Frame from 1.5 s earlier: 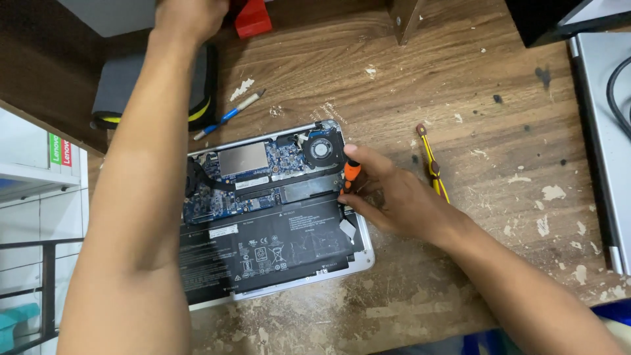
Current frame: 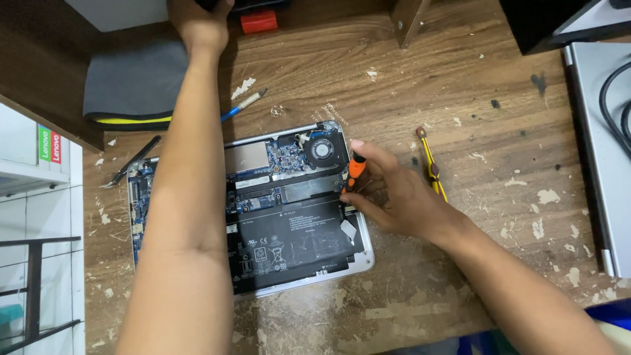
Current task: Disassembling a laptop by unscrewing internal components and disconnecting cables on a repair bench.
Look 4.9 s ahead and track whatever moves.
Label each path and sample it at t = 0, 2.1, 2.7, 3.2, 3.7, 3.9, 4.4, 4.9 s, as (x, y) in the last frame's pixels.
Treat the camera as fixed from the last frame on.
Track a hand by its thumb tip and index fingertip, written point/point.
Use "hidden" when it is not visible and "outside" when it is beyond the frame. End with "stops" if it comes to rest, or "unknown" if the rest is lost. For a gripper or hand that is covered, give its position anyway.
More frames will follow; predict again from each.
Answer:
orange and black screwdriver: (355, 170) (351, 188) (351, 190) (346, 197) (350, 193) (352, 186) (348, 201) (349, 203)
black and purple electronic device: (242, 4) hidden (233, 16) hidden hidden hidden hidden hidden
right hand: (348, 200)/(358, 147) (353, 206)/(343, 169) (346, 209)/(348, 174) (352, 212)/(337, 180) (350, 209)/(342, 174) (352, 202)/(343, 169) (352, 214)/(338, 188) (349, 218)/(343, 189)

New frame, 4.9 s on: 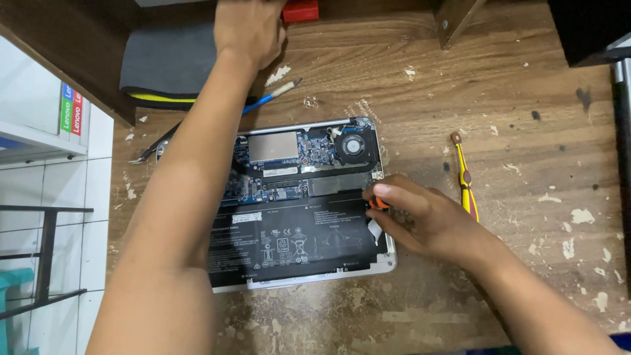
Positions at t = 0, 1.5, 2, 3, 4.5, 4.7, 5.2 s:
orange and black screwdriver: (379, 201) (377, 198) (379, 192) (384, 188) (391, 186) stops
left hand: (280, 19)/(281, 1) (284, 31)/(297, 6) (288, 39)/(279, 35) (281, 37)/(257, 11) (295, 45)/(286, 8) (291, 43)/(285, 9) (290, 38)/(304, 6)
right hand: (375, 216)/(378, 186) (373, 215)/(375, 183) (373, 207)/(380, 177) (373, 206)/(389, 170) (381, 206)/(392, 163) stops

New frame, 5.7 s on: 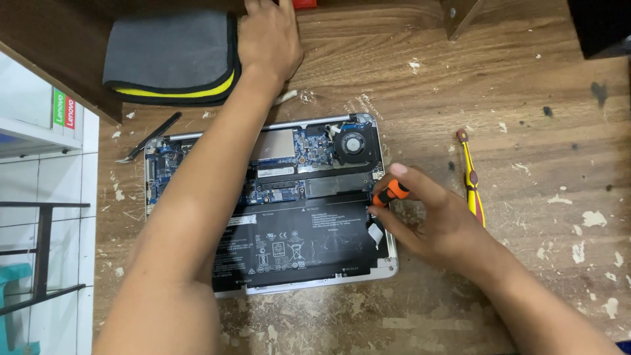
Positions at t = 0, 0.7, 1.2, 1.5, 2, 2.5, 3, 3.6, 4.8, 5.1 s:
orange and black screwdriver: (392, 191) (392, 193) (390, 187) (391, 189) (383, 188) (386, 194) (386, 202) (388, 196) (384, 186) (380, 189)
left hand: (289, 31)/outside (286, 25)/(281, 18) (283, 62)/(287, 8) (345, 176)/(357, 148) (356, 218)/(367, 165) (395, 200)/(410, 174) (403, 222)/(401, 191) (386, 219)/(404, 183) (258, 13)/outside outside
right hand: (378, 215)/(395, 168) (378, 215)/(393, 172) (383, 206)/(388, 166) (374, 206)/(389, 171) (382, 202)/(378, 160) (388, 208)/(409, 139) (382, 208)/(389, 149) (382, 204)/(396, 156) (387, 202)/(388, 174) (373, 214)/(381, 174)

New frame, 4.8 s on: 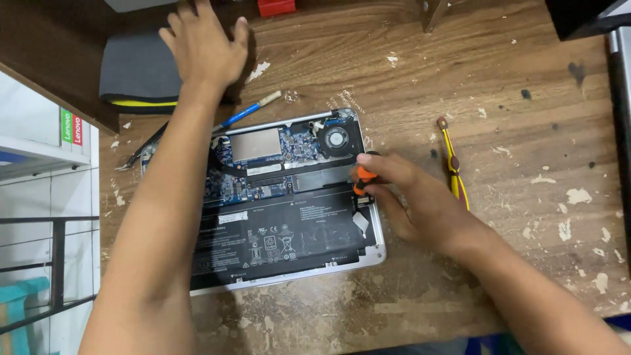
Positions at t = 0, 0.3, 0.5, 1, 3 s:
left hand: (242, 21)/(209, 8) (243, 4)/outside (257, 9)/outside (269, 21)/outside (292, 17)/(278, 9)
right hand: (370, 191)/(364, 162) (359, 204)/(360, 164) (359, 203)/(363, 166) (366, 197)/(366, 164) (366, 201)/(365, 164)

